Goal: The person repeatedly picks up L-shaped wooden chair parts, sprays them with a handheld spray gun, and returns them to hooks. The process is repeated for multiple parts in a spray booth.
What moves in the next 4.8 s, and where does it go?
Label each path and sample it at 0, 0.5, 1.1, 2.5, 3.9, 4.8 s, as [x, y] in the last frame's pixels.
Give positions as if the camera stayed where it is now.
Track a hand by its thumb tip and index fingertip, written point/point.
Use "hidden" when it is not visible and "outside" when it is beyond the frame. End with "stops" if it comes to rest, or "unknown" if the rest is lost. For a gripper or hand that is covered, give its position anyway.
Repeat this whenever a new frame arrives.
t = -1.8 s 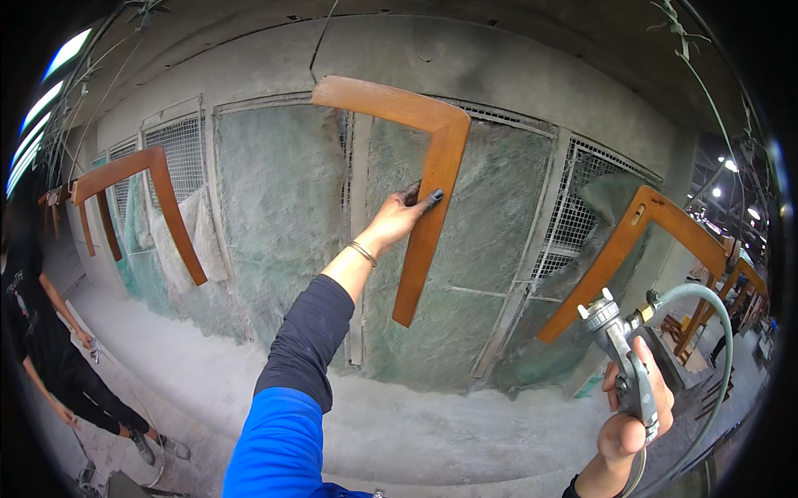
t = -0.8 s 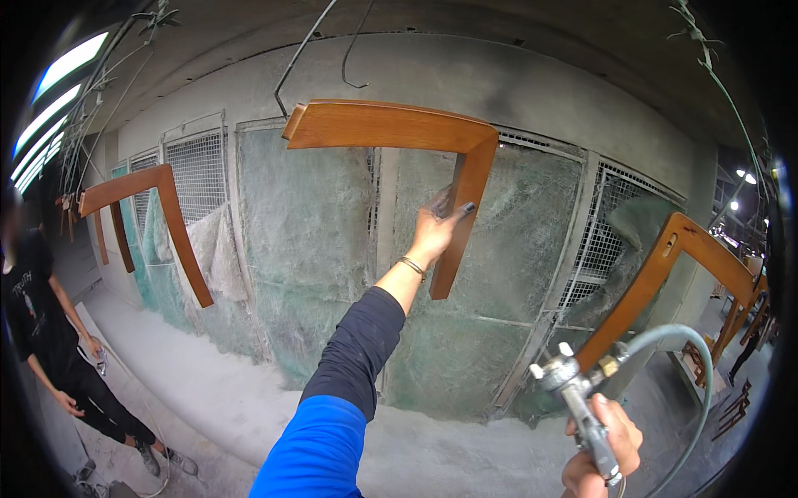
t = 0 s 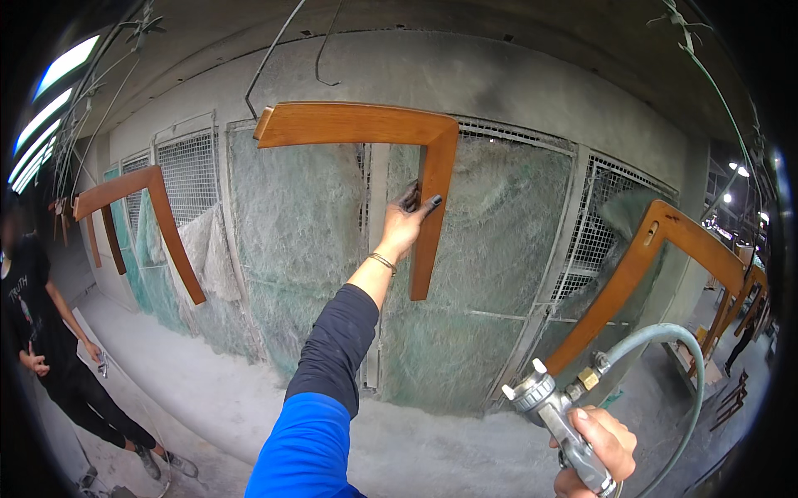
metal spray gun: [561, 426] [593, 387] [457, 452] [446, 428] outside outside
L-shaped wooden chair part: [439, 137] [405, 143] [316, 158] [261, 176] [219, 178] [219, 178]
left hand: [439, 200]/[425, 182] [404, 204]/[388, 188] [125, 131]/[135, 121] [280, 103]/[277, 86] outside outside
right hand: outside/[575, 411] [613, 455]/[602, 376] [473, 493]/[464, 438] [435, 497]/[447, 405] outside outside

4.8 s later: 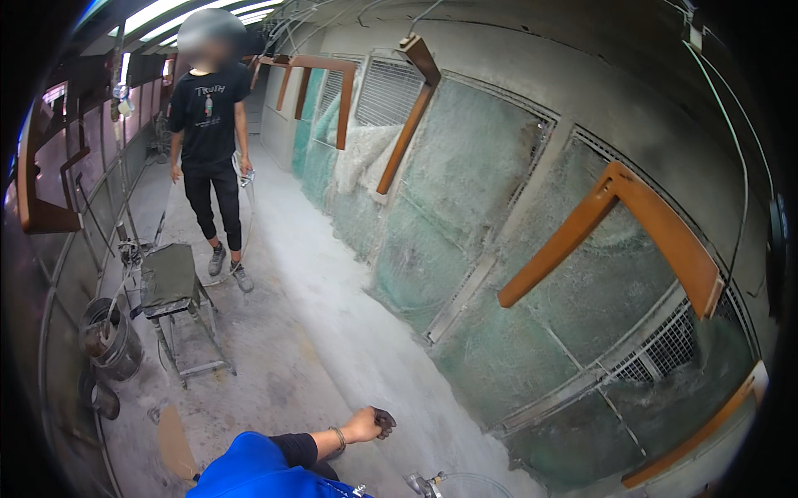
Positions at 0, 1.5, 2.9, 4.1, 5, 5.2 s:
metal spray gun: [426, 487] [455, 491] outside [612, 377] [585, 307] [536, 313]
L-shaped wooden chair part: [615, 183] [615, 183] [567, 151] [514, 117] [491, 156] [492, 157]
left hand: [389, 427]/[393, 427] [521, 238]/[513, 204] [522, 170]/[509, 193] [454, 159]/[465, 133] [457, 138]/[478, 125] [459, 138]/[479, 124]
right hand: outside [446, 495]/[451, 491] outside/[637, 491] [601, 413]/[617, 380] [592, 348]/[599, 310] [545, 376]/[565, 303]

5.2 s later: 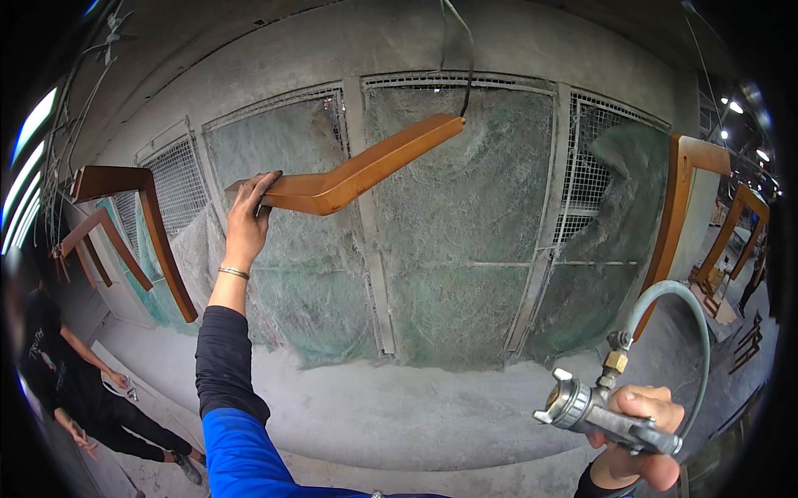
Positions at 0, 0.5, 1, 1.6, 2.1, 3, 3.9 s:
metal spray gun: [605, 417] [648, 336] [593, 382] [646, 339] [628, 355] [563, 435] [596, 453]
L-shaped wooden chair part: [322, 195] [302, 124] [318, 125] [307, 130] [303, 131] [301, 132] [321, 140]
left hand: [268, 205]/[278, 171] [293, 218]/[287, 180] [328, 231]/[322, 197] [322, 231]/[314, 196] [288, 206]/[322, 205] [295, 215]/[322, 216] [352, 226]/[322, 205]
right hand: [669, 476]/[629, 381] [675, 406]/[649, 322] [605, 484]/[607, 363] [660, 393]/[650, 319] [655, 441]/[627, 339] [562, 471]/[556, 422] [588, 495]/[589, 440]

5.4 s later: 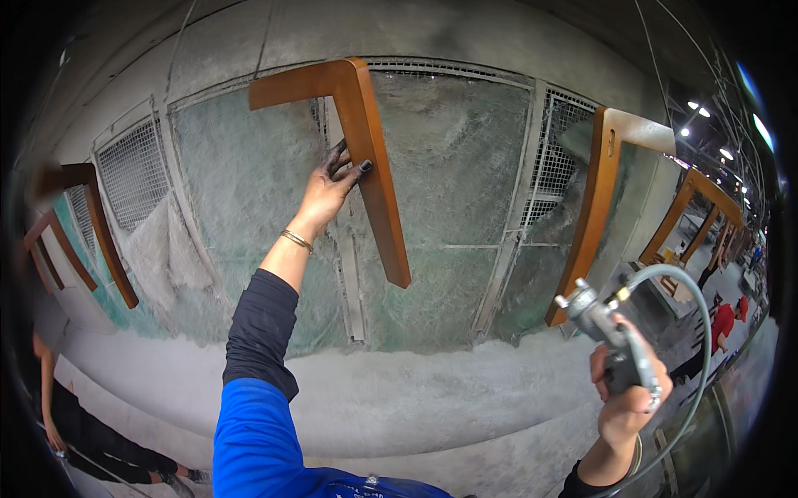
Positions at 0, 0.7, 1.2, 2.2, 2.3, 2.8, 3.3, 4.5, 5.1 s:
metal spray gun: [611, 336] [416, 383] [515, 354] [555, 397] [504, 401] [390, 335] [410, 445] [572, 442] [688, 346]
L-shaped wooden chair part: [350, 85] [319, 88] [316, 89] [234, 115] [232, 116] [185, 154] [125, 144] stops
L-shaped wooden chair part: [610, 126] [610, 126] [610, 126] [610, 126] [610, 126] [610, 126] [610, 126] [610, 126] [541, 100]
left hand: [365, 165]/[350, 141] [339, 157]/[321, 139] [330, 161]/[316, 138] [33, 239]/[39, 212] [32, 233]/[37, 212] [128, 192]/[124, 210] [284, 360]/[290, 359] [452, 376]/[454, 377] [484, 196]/[451, 175]
right hand: [651, 407]/[616, 316] [444, 482]/[431, 359] [536, 436]/[539, 317] outside/[569, 370] [525, 485]/[523, 369] [361, 422]/[386, 312] [402, 465]/[400, 432] [570, 450]/[566, 431] [699, 374]/[681, 340]

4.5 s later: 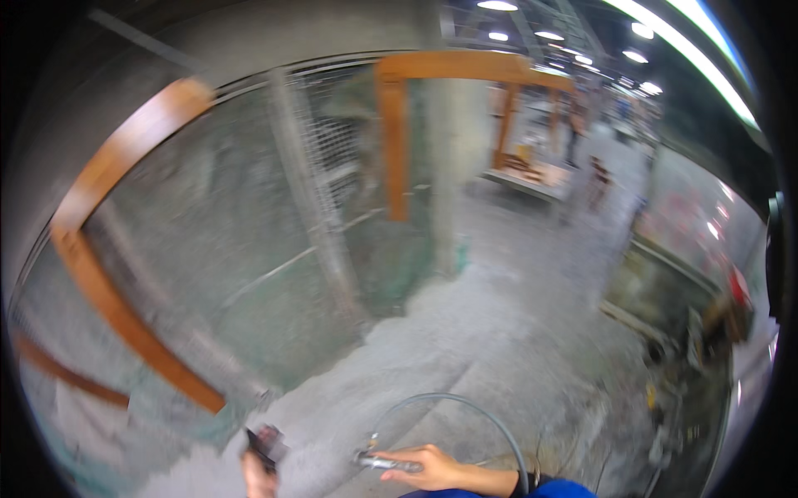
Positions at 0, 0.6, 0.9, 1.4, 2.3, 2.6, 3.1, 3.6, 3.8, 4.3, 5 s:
metal spray gun: [387, 463] [439, 338] [475, 308] [441, 290] [330, 328] [304, 349] [269, 308] [193, 227] [173, 392] [205, 270] [151, 443]
L-shaped wooden chair part: [69, 230] [46, 251] [64, 277] [64, 289] [32, 299] [32, 310] [52, 361] [52, 362] [53, 360] [52, 357] hidden
left hand: [247, 432]/[258, 428] [97, 318]/[95, 301] [81, 321]/[98, 313] [79, 326]/[100, 324] [76, 350]/[82, 333] [76, 354]/[55, 332] [61, 371]/[46, 343] [62, 372]/[46, 344] [62, 370]/[47, 344] [63, 371]/[47, 346] [72, 362]/[59, 334]
right hand: [385, 475]/[375, 453] [474, 391]/[437, 320] [523, 391]/[479, 281] [511, 373]/[451, 240] [380, 416]/[346, 291] [350, 455]/[327, 300] [361, 428]/[284, 231] [168, 267]/[219, 189] outside/[186, 327] [222, 365]/[235, 223] outside/[158, 390]

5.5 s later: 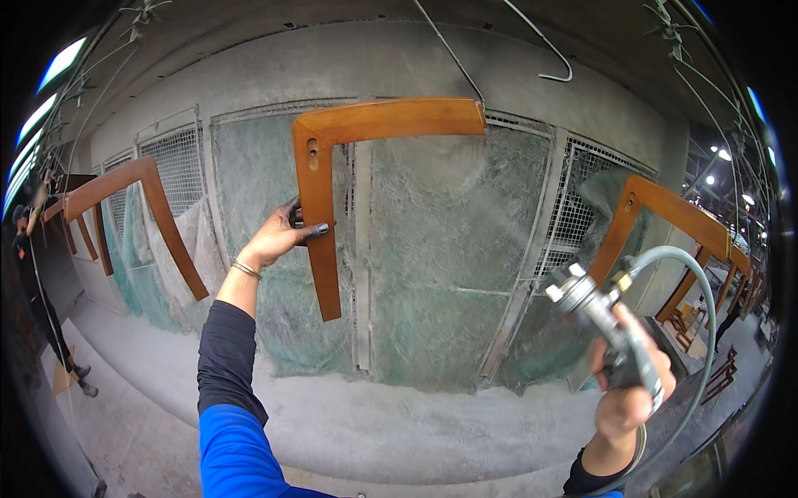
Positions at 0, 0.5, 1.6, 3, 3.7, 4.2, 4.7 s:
metal spray gun: [608, 330] [600, 349] [554, 464] [565, 228] [440, 315] [492, 290] [415, 374]
L-shaped wooden chair part: [313, 133] [315, 137] [394, 168] [393, 119] [394, 106] [336, 119] [292, 129]
left hand: [319, 219]/[316, 198] [301, 206]/[335, 212] [382, 243]/[371, 191] [387, 216]/[377, 192] [407, 191]/[399, 170] [324, 179]/[335, 182] [271, 191]/[281, 194]
right hand: [639, 421]/[621, 308] [622, 470]/[607, 327] outside/[551, 451] [621, 299]/[586, 206] [435, 409]/[473, 306] [505, 364]/[509, 277] [404, 399]/[418, 355]

